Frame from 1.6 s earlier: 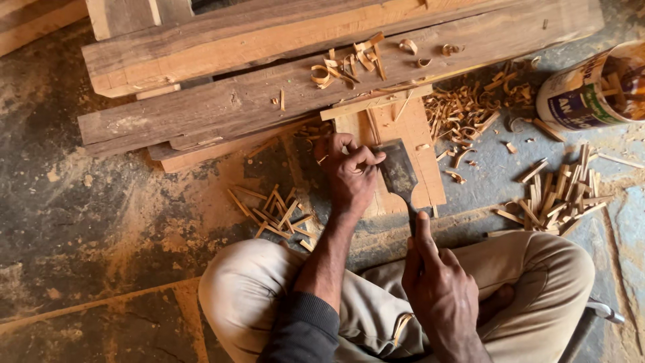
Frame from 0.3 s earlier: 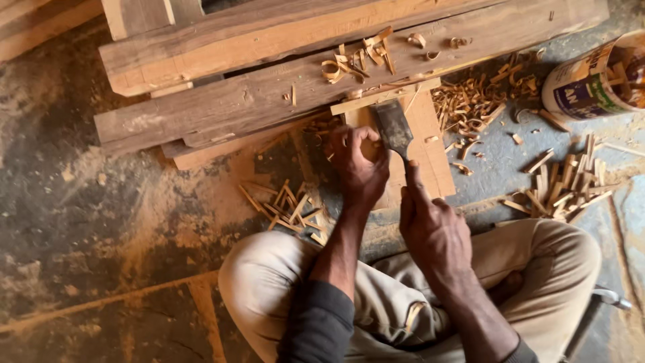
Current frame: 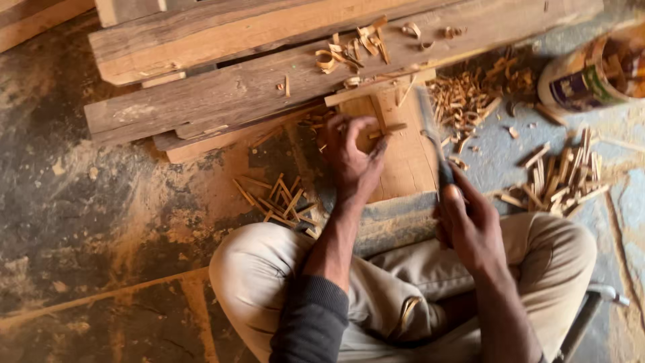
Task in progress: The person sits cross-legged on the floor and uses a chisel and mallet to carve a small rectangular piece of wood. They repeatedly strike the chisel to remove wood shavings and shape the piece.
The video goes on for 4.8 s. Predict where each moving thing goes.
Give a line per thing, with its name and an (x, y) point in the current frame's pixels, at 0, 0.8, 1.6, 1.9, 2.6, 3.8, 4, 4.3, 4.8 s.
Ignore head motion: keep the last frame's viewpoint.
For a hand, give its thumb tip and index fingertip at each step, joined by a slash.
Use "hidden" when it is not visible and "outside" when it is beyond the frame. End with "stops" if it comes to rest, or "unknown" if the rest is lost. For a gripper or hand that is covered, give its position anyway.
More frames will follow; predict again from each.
wide-blade chisel: (438, 153) (445, 166) (425, 186) (422, 188) (415, 187) (415, 170) (412, 152) (404, 151) (405, 158)
small wooden peg: (379, 115) (382, 101) (382, 103) (384, 108) (385, 111) hidden hidden hidden hidden
left hand: (389, 137)/(373, 123) (387, 134)/(383, 117) (380, 143)/(383, 117) (383, 140)/(389, 126) (394, 132)/(382, 117) (386, 134)/(368, 101) (393, 139)/(366, 114) (384, 139)/(369, 120) (387, 131)/(363, 122)
right hand: (451, 189)/(448, 167) (452, 211)/(463, 180) (441, 234)/(446, 201) (431, 239)/(439, 202) (418, 228)/(431, 195) (413, 197)/(422, 165) (407, 195)/(418, 165) (401, 190)/(416, 158) (401, 191)/(417, 159)

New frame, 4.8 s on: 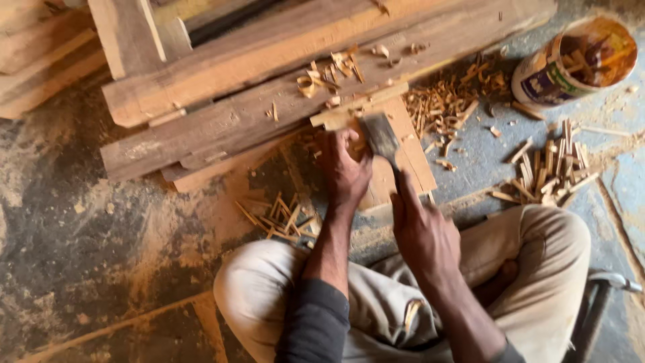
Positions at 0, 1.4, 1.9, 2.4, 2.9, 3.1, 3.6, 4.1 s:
wide-blade chisel: (393, 164) (442, 158) (442, 159) (415, 189) (416, 187) (417, 189) (409, 181) (403, 163)
small wooden peg: hidden (356, 121) (361, 125) (366, 122) stops
left hand: (376, 143)/(352, 136) (361, 139)/(352, 145) (373, 144)/(361, 146) (367, 163)/(367, 129) (374, 166)/(371, 129) (375, 158)/(372, 129) (379, 150)/(374, 154) (376, 150)/(371, 144)
right hand: (393, 196)/(405, 165) (445, 192)/(441, 172) (444, 198)/(443, 175) (432, 237)/(443, 202) (436, 230)/(439, 201) (436, 230)/(440, 200) (418, 222)/(423, 190) (413, 204)/(418, 176)

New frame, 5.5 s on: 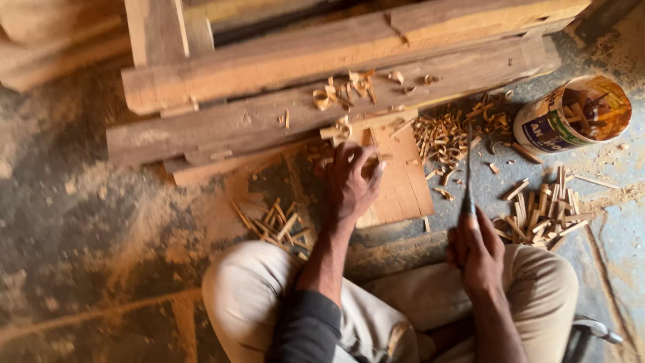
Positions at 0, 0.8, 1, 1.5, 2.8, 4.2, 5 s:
wide-blade chisel: (469, 187) (447, 175) (444, 176) (443, 177) (415, 211) (398, 184) (420, 187)
left hand: (383, 164)/(375, 155) (363, 153)/(352, 160) (363, 149)/(353, 157) (329, 147)/(324, 152) (377, 180)/(373, 148) (382, 173)/(378, 163) (321, 164)/(315, 156)
right hand: (472, 217)/(462, 205) (456, 208)/(449, 190) (456, 208)/(449, 191) (454, 208)/(446, 190) (435, 256)/(440, 227) (401, 218)/(412, 194) (426, 227)/(432, 203)

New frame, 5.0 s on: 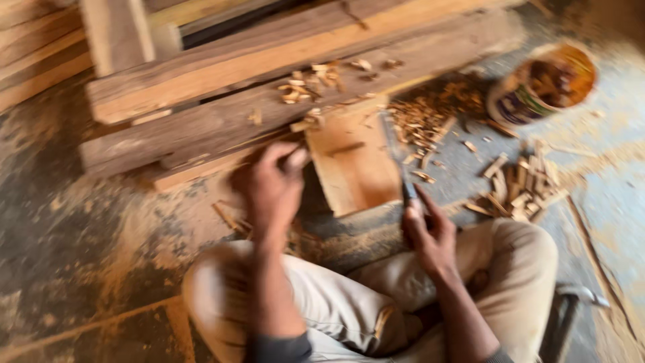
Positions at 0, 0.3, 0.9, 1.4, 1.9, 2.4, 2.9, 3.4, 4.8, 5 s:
wide-blade chisel: (402, 171) (366, 177) (347, 179) (337, 181) (389, 169) (402, 167) (395, 174) (394, 196) (387, 201) (385, 202)
small wooden peg: hidden hidden hidden hidden (332, 148) (345, 140) (342, 131) (344, 134) stops
left hand: (298, 157)/(292, 150) (299, 190)/(283, 176) (488, 175)/(511, 153) (509, 177)/(511, 168) (314, 141)/(319, 132) (361, 162)/(353, 144) (352, 152)/(346, 142) (348, 167)/(345, 139) (349, 169)/(350, 140) (349, 164)/(350, 142)
right hand: (410, 210)/(415, 186) (382, 216)/(389, 191) (354, 220)/(365, 195) (372, 215)/(358, 200) (392, 208)/(395, 185) (407, 208)/(410, 186) (409, 217)/(417, 193) (411, 238)/(420, 209) (397, 241)/(405, 214) (394, 244)/(403, 216)

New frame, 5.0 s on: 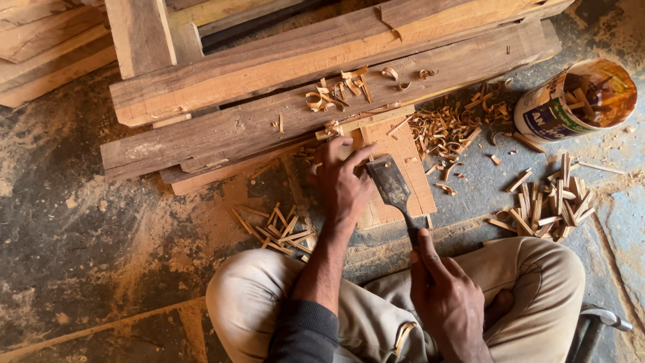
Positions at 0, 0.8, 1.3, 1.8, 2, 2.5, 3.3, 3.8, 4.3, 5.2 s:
wide-blade chisel: (405, 214) (402, 209) (410, 209) (404, 202) (401, 193) (395, 184) (451, 191) (443, 186) (444, 185) (415, 207)
left hand: (367, 171)/(369, 150) (380, 173)/(370, 183) (375, 166)/(367, 156) (380, 172)/(377, 179) (375, 174)/(376, 176) (378, 166)/(366, 154) (377, 155)/(368, 147) (369, 153)/(360, 165) (371, 157)/(359, 168) (370, 170)/(365, 141)
right hand: (413, 258)/(423, 230) (403, 252)/(410, 217) (416, 252)/(424, 218) (405, 243)/(414, 208) (401, 235)/(408, 203) (397, 227)/(404, 196) (460, 229)/(462, 204) (453, 227)/(456, 202) (453, 228)/(456, 204) (428, 249)/(434, 221)

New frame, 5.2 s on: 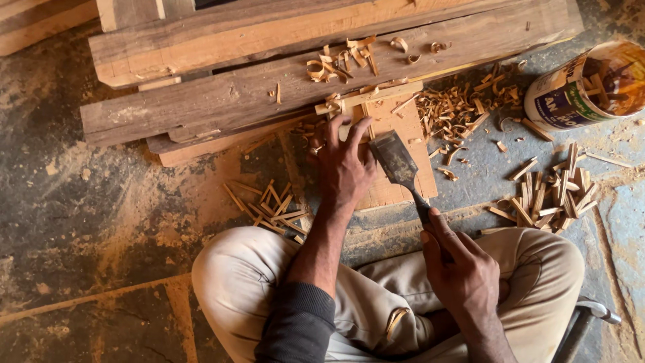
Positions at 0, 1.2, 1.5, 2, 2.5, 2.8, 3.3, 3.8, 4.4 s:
wide-blade chisel: (414, 192) (404, 201) (402, 171) (410, 196) (404, 185) (393, 160) (457, 159) (448, 177) (417, 194)
left hand: (369, 151)/(367, 120) (376, 151)/(369, 162) (375, 148)/(367, 149) (372, 147)/(367, 143) (384, 151)/(377, 160) (380, 146)/(373, 153) (380, 141)/(368, 126) (374, 140)/(375, 136) (372, 153)/(370, 129)
right hand: (425, 235)/(433, 207) (405, 243)/(414, 210) (403, 214)/(411, 181) (418, 243)/(426, 210) (404, 228)/(412, 193) (391, 201)/(400, 167) (463, 205)/(462, 184) (452, 220)/(463, 198) (429, 238)/(441, 211)

